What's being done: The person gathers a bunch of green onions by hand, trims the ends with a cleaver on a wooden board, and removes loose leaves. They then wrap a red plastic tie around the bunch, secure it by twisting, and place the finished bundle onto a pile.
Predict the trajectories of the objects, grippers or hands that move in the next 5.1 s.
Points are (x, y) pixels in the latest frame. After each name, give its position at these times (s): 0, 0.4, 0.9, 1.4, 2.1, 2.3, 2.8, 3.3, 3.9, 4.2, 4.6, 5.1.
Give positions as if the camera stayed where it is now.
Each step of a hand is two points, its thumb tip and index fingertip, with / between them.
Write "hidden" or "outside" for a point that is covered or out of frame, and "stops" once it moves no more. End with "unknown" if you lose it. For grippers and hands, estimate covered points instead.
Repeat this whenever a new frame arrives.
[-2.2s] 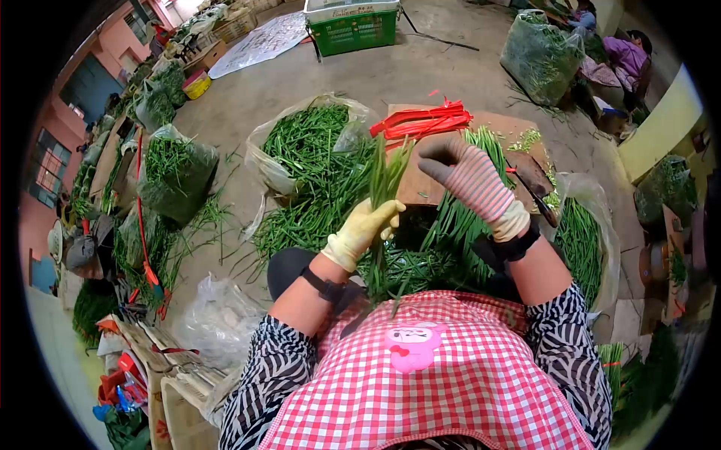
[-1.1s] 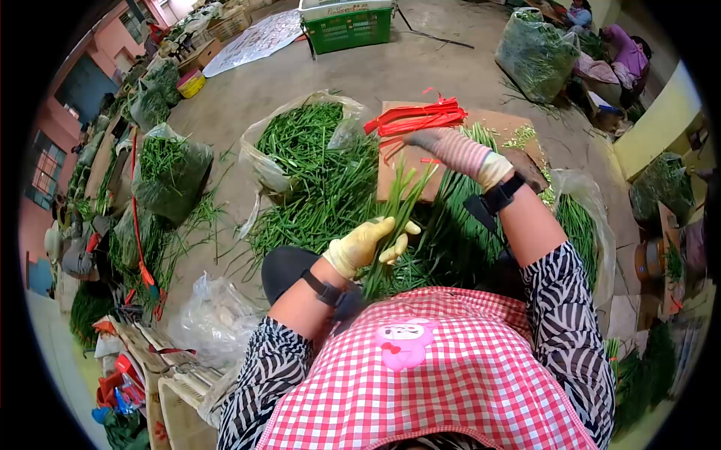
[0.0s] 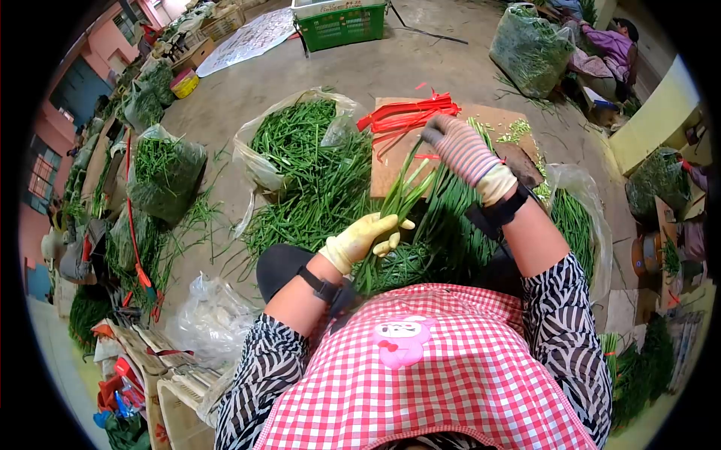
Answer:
small bunch of green onions: (389, 218) (382, 217) (378, 219) (412, 208) (512, 195) (527, 189) (480, 189) (476, 188) hidden hidden hidden hidden
thick bundle of red plastic ties: (404, 108) (404, 108) (404, 108) (404, 108) (404, 108) (404, 108) (404, 108) (404, 108) (404, 108) (412, 105) (399, 104) (362, 84)
left hand: (395, 213)/(411, 227) (381, 213)/(406, 229) (369, 217)/(398, 235) (420, 202)/(433, 215) (450, 252)/(463, 226) (430, 276)/(430, 266) (420, 222)/(424, 218) (418, 217)/(421, 215) (403, 148)/(408, 150) (403, 98)/(408, 88) (408, 104)/(406, 102) (380, 72)/(381, 82)
right hand: (428, 130)/(432, 129) (497, 23)/(500, 25) (411, 83)/(397, 76) (411, 148)/(400, 159) (558, 111)/(540, 127) (543, 98)/(534, 117) (462, 116)/(474, 123) (466, 118)/(475, 123) (464, 111)/(483, 100) (484, 116)/(487, 108) (503, 127)/(501, 124) (501, 128)/(496, 123)

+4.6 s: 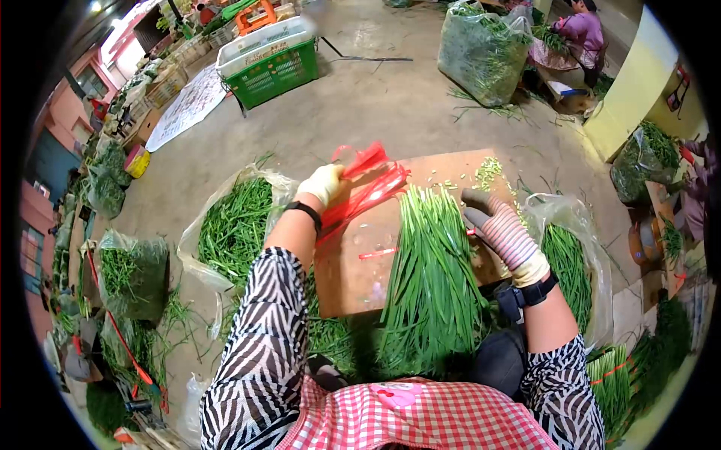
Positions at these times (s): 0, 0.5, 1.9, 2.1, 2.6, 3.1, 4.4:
thick bundle of red plastic ties: (336, 180) (274, 188) (367, 304) (370, 310) (374, 315) (377, 316) (356, 317)
thin bundle of red plastic ties: hidden hidden hidden hidden hidden outside (658, 246)
left hand: (345, 181)/(343, 176) (289, 170)/(296, 181) (381, 310)/(388, 296) (372, 304)/(392, 300) (379, 294)/(391, 289) (388, 303)/(399, 294) (382, 287)/(386, 295)
right hand: (467, 213)/(463, 201) (462, 223)/(456, 209) (388, 278)/(393, 269) (394, 279)/(401, 272) (402, 284)/(410, 263) (402, 274)/(409, 278) (683, 262)/(675, 266)

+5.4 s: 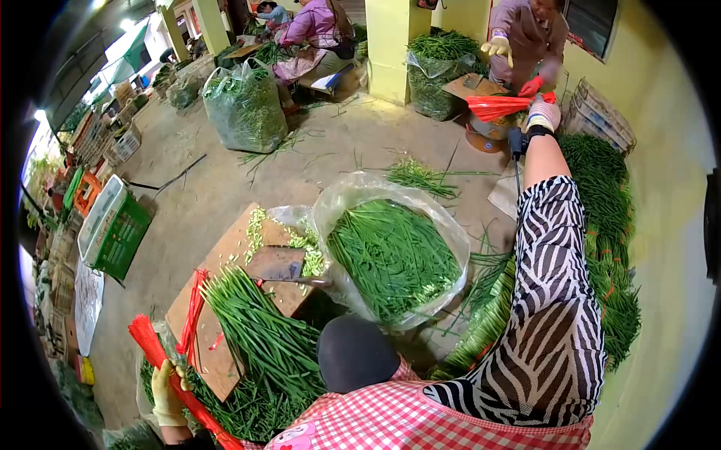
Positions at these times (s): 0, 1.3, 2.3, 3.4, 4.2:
thick bundle of red plastic ties: (180, 388) (200, 378) (170, 396) (171, 390) (201, 416)
thin bundle of red plastic ties: (509, 105) hidden (543, 110) stops
left hand: (164, 359)/(171, 363) (171, 353)/(183, 353) (158, 393)/(158, 382) (184, 417)/(205, 417) (186, 416)/(197, 400)
right hand: (536, 92)/(536, 100) (212, 322)/(199, 305) (173, 406)/(178, 400) (175, 399)/(177, 394) (194, 411)/(188, 407)

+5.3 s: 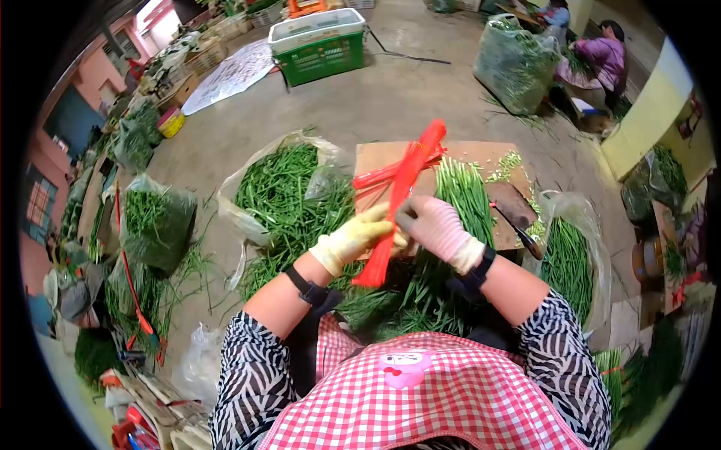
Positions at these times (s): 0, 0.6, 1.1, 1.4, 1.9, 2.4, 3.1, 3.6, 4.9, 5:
thick bundle of red plastic ties: (398, 200) (389, 161) (392, 158) (374, 156) stops
clear plastic bag of green onions: (569, 261) (569, 261) (569, 261) (569, 261) (569, 261) (560, 263) (555, 262) (564, 259) (554, 256) (560, 257)
left hand: (393, 224)/(406, 208) (380, 158)/(380, 153) (383, 154)/(384, 139) (396, 186)/(402, 166) (375, 246)/(377, 229) (373, 255)/(379, 233) (381, 261)/(391, 234) (379, 261)/(388, 235) (404, 232)/(410, 209) (433, 217)/(441, 196)
right hand: (398, 216)/(406, 214) (513, 180)/(512, 176) (518, 208)/(515, 209) (581, 231)/(579, 232) (554, 252)/(553, 245) (524, 228)/(534, 220) (519, 232)/(527, 222) (551, 238)/(561, 236) (578, 244)/(578, 251) (581, 249)/(582, 249)

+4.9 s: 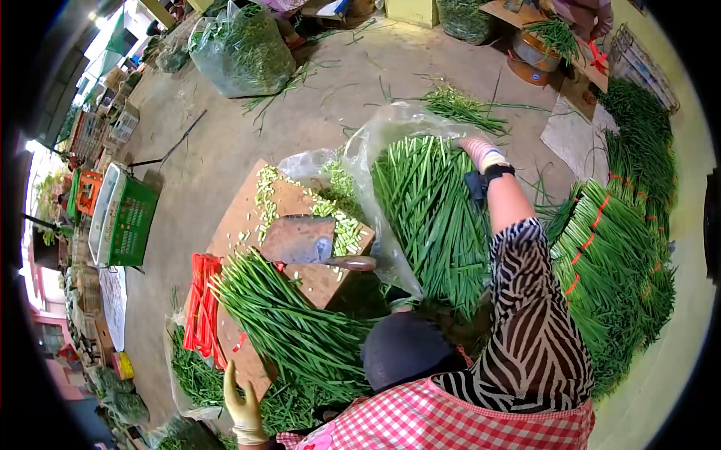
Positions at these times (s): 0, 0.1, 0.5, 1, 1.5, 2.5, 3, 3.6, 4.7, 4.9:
large bunch of green onions: hidden hidden (476, 203) (472, 224) (568, 233) outside outside (349, 402) outside outside
clear plastic bag of green onions: (426, 208) (444, 208) stops
left hand: (247, 383)/(230, 362) (236, 372)/(221, 347) (411, 209)/(411, 180) (450, 207)/(467, 183) (414, 228)/(437, 209) unknown
right hand: (450, 145)/(460, 146) (458, 146)/(462, 140) (472, 155)/(470, 136) (471, 182)/(477, 168) (645, 190)/(645, 168) unknown

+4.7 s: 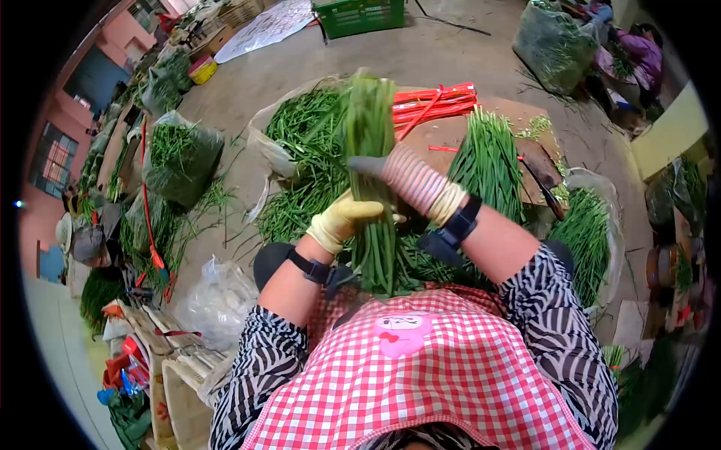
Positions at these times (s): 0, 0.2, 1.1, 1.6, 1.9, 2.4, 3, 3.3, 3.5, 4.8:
large bunch of green onions: (372, 186) (384, 188) (354, 185) (369, 192) (371, 189) (367, 193) (371, 193) (371, 197) (373, 197) (380, 201)
left hand: (376, 202)/(391, 189) (386, 223)/(406, 209) (361, 226)/(373, 202) (373, 229)/(384, 209) (370, 221)/(378, 209) (369, 226)/(378, 213) (378, 223)/(381, 205) (375, 225)/(382, 208) (375, 228)/(385, 211) (382, 229)/(388, 209)
right hand: (355, 161)/(354, 142) (360, 154)/(369, 135) (425, 154)/(419, 132) (395, 155)/(398, 140) (406, 153)/(405, 141) (454, 117)/(449, 106) (386, 171)/(405, 147) (402, 154)/(398, 157) (421, 143)/(409, 149) (415, 154)/(421, 126)

